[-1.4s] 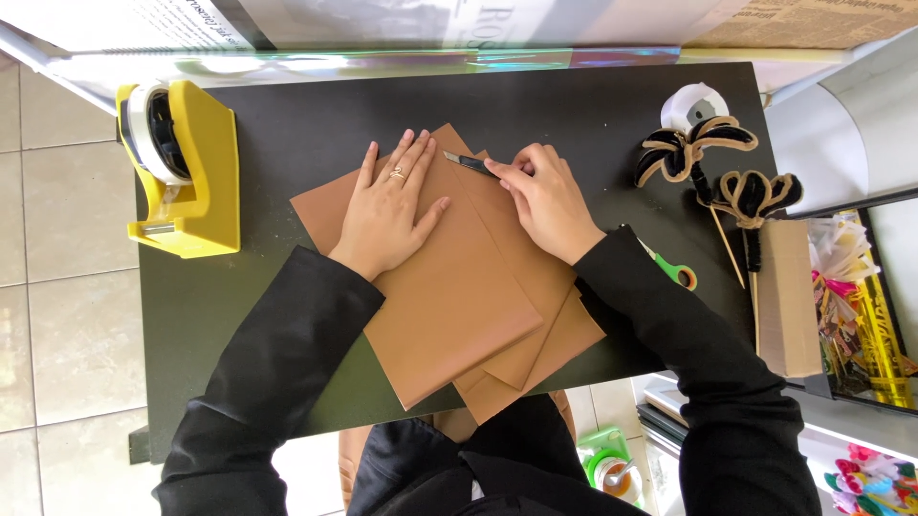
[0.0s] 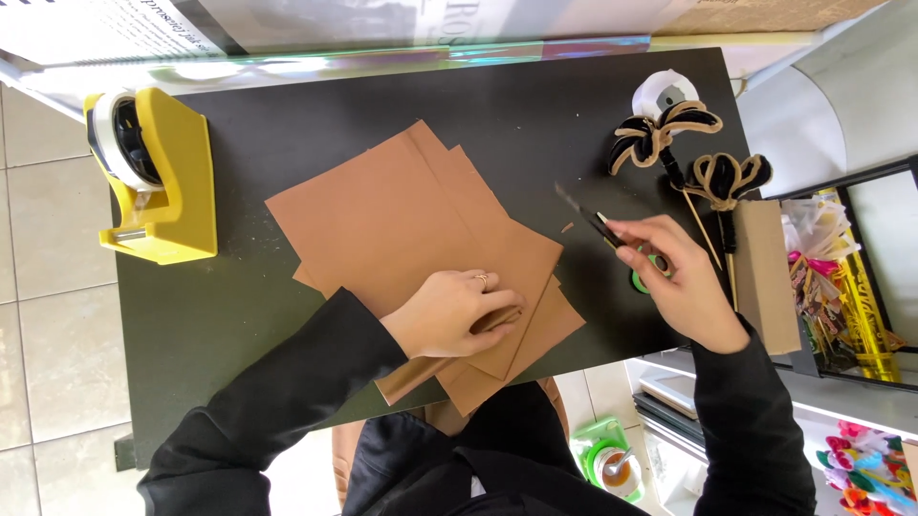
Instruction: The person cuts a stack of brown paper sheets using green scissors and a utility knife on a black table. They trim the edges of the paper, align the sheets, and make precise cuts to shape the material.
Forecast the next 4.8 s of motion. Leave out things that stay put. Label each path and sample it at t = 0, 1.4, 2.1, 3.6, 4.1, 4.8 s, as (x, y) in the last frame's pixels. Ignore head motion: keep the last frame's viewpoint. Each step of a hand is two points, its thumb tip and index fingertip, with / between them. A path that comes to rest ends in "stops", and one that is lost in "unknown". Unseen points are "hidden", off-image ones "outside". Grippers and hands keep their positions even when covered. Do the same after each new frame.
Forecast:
black and yellow utility knife: (608, 234) (457, 164) (434, 148) (520, 297) stops
folded brown paper sheet: (390, 251) (401, 268) (401, 268) (401, 268) (401, 268) (413, 327)
flat brown paper sheet: (390, 247) (402, 263) (402, 263) (402, 263) (398, 267) (383, 233)
left hand: (507, 332)/(504, 311) (413, 193)/(404, 146) (413, 193)/(404, 146) (409, 192)/(401, 151) (406, 190)/(397, 153) (369, 396)/(395, 367)
right hand: (619, 253)/(609, 226) (474, 172)/(461, 161) (466, 163)/(451, 157) (471, 350)/(462, 329) (480, 338)/(469, 332) (482, 301)/(482, 306)

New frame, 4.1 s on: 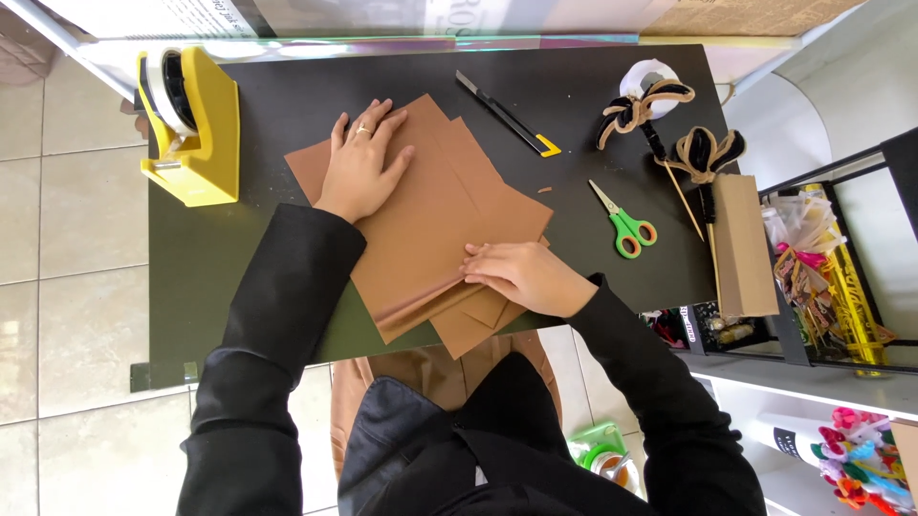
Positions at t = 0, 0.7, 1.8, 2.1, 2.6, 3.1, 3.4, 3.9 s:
folded brown paper sheet: (402, 232) (413, 282) (390, 200) (324, 195) (459, 286) (389, 186) (391, 150) (458, 150)
flat brown paper sheet: (402, 224) (389, 191) (621, 175) (531, 200) (473, 240) stops
left hand: (411, 148)/(405, 118) (369, 327)/(394, 301) (372, 301)/(394, 272) (292, 306)/(295, 264) (358, 343)/(397, 305) (306, 263)/(261, 224) (365, 256)/(349, 232) (376, 227)/(384, 221)
right hand: (473, 280)/(464, 275) (477, 251)/(477, 257) (683, 259)/(696, 245) (592, 263)/(617, 241) (529, 263)/(644, 168) (490, 216)/(493, 210) (505, 226)/(504, 211) (534, 273)/(552, 231)

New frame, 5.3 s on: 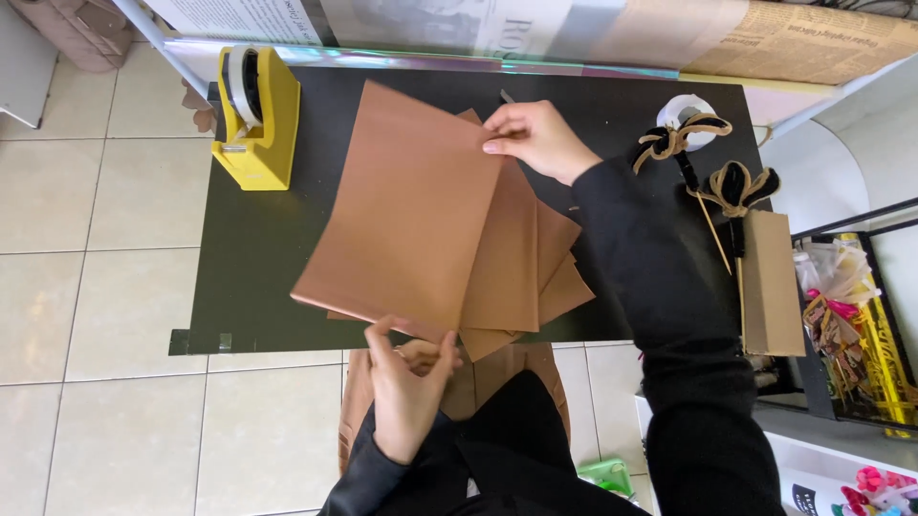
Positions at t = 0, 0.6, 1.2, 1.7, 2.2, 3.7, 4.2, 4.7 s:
black and yellow utility knife: (506, 97) (506, 97) (506, 97) (506, 97) (506, 97) (554, 137) (564, 336) (528, 356)
folded brown paper sheet: (406, 212) (409, 226) (410, 221) (413, 233) (412, 235) (411, 222) stops
left hand: (452, 341)/(412, 330) (465, 242)/(484, 226) (455, 243)/(478, 222) (471, 183)/(464, 140) (493, 243)/(464, 139) (429, 332)/(472, 244) (436, 304)/(459, 258) (472, 299)/(473, 244)
right hand: (483, 150)/(483, 135) (446, 142)/(446, 141) (480, 281)/(478, 264) (486, 331)/(488, 308) (483, 351)/(489, 316) (567, 153)/(568, 149) (576, 364)/(571, 342) (529, 374)/(531, 361)

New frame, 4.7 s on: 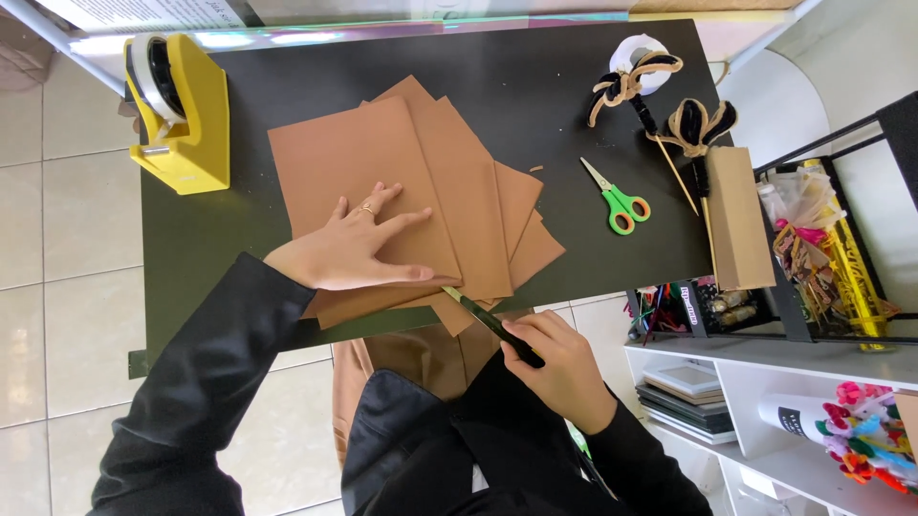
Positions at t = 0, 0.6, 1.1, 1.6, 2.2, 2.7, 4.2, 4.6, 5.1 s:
black and yellow utility knife: (496, 327) (499, 328) (500, 327) (502, 324) (506, 313) (507, 311) (506, 297) stops
left hand: (433, 277)/(430, 219) (421, 274)/(430, 214) (435, 279)/(455, 235) (446, 295)/(477, 276) (443, 290)/(471, 260) (449, 295)/(474, 268) (446, 298)/(468, 286) stops
right hand: (504, 344)/(504, 330) (508, 345)/(502, 323) (507, 345)/(501, 323) (511, 345)/(505, 322) (508, 331)/(506, 317) (513, 330)/(508, 317) (513, 311)/(507, 300) (510, 310)/(511, 301) (504, 304)/(503, 297)

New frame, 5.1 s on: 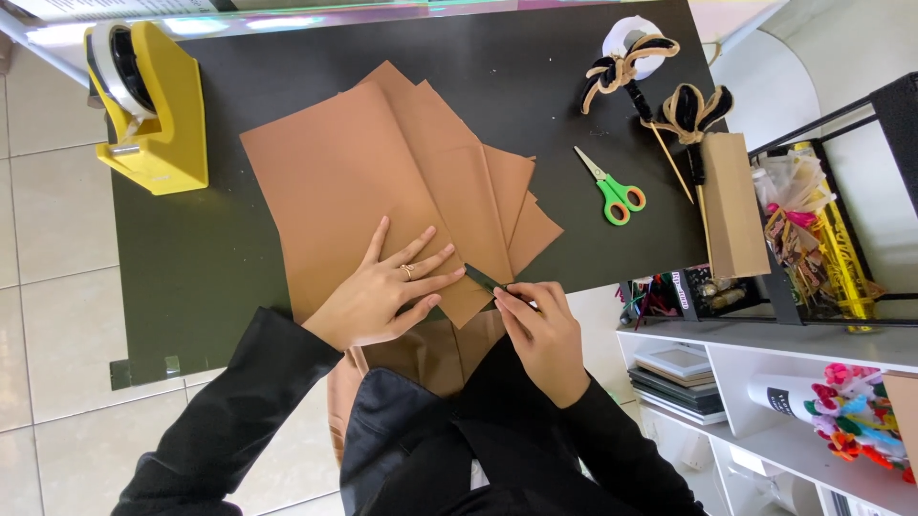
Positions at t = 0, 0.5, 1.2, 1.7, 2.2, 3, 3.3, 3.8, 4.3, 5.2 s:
black and yellow utility knife: (502, 290) (504, 289) (500, 283) (500, 280) (556, 308) (534, 247) (532, 261) (520, 256) (513, 262) (508, 251)
left hand: (436, 301)/(461, 279) (438, 299)/(463, 279) (438, 299)/(462, 279) (438, 299)/(463, 278) (435, 298)/(455, 262) (420, 277)/(441, 250) (415, 267)/(432, 251) (424, 281)/(441, 261) (439, 299)/(462, 280) (437, 295)/(459, 279)
right hand: (499, 301)/(498, 294) (508, 302)/(502, 293) (503, 297)/(498, 286) (503, 292)/(498, 282) (563, 323)/(558, 299) (519, 252)/(528, 255) (544, 272)/(540, 257) (524, 262)/(515, 252) (522, 272)/(507, 265) (528, 261)/(503, 248)

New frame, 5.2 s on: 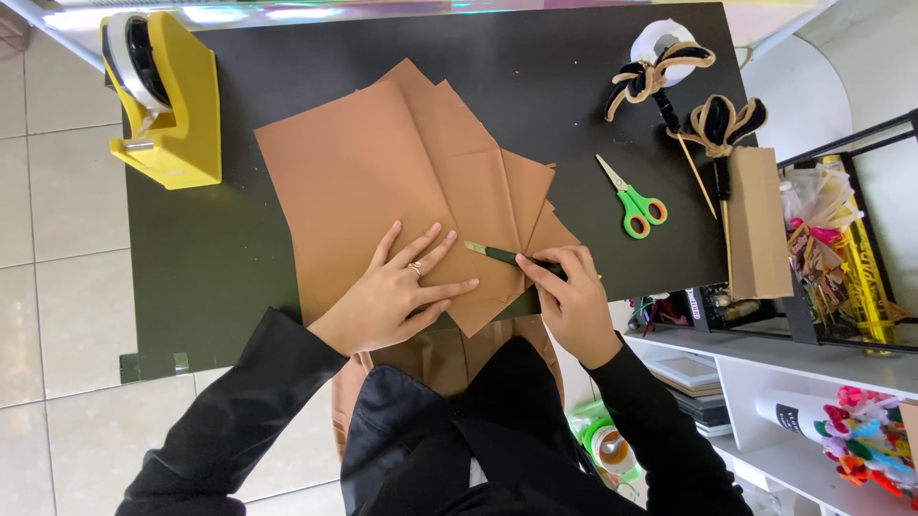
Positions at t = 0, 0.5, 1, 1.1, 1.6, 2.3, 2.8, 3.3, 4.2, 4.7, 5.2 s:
black and yellow utility knife: (522, 261) (523, 264) (518, 250) (518, 250) (515, 244) (510, 232) (505, 222) (497, 211) (494, 203) (493, 194) (482, 187)
left hand: (448, 304)/(472, 288) (443, 274)/(449, 231) (444, 285)/(441, 192) (444, 284)/(442, 188) (447, 287)/(437, 175) (447, 290)/(434, 174) (450, 291)/(432, 168) (449, 291)/(432, 164) (443, 226)/(411, 119) stops
right hand: (542, 272)/(518, 258) (537, 273)/(514, 264) (525, 258)/(505, 257) (530, 258)/(511, 257) (526, 253)/(504, 251) (522, 240)/(501, 236) (516, 228)/(495, 226) (499, 213)/(482, 213) (501, 206)/(487, 208) (502, 196)/(486, 198) (489, 187)/(477, 191)

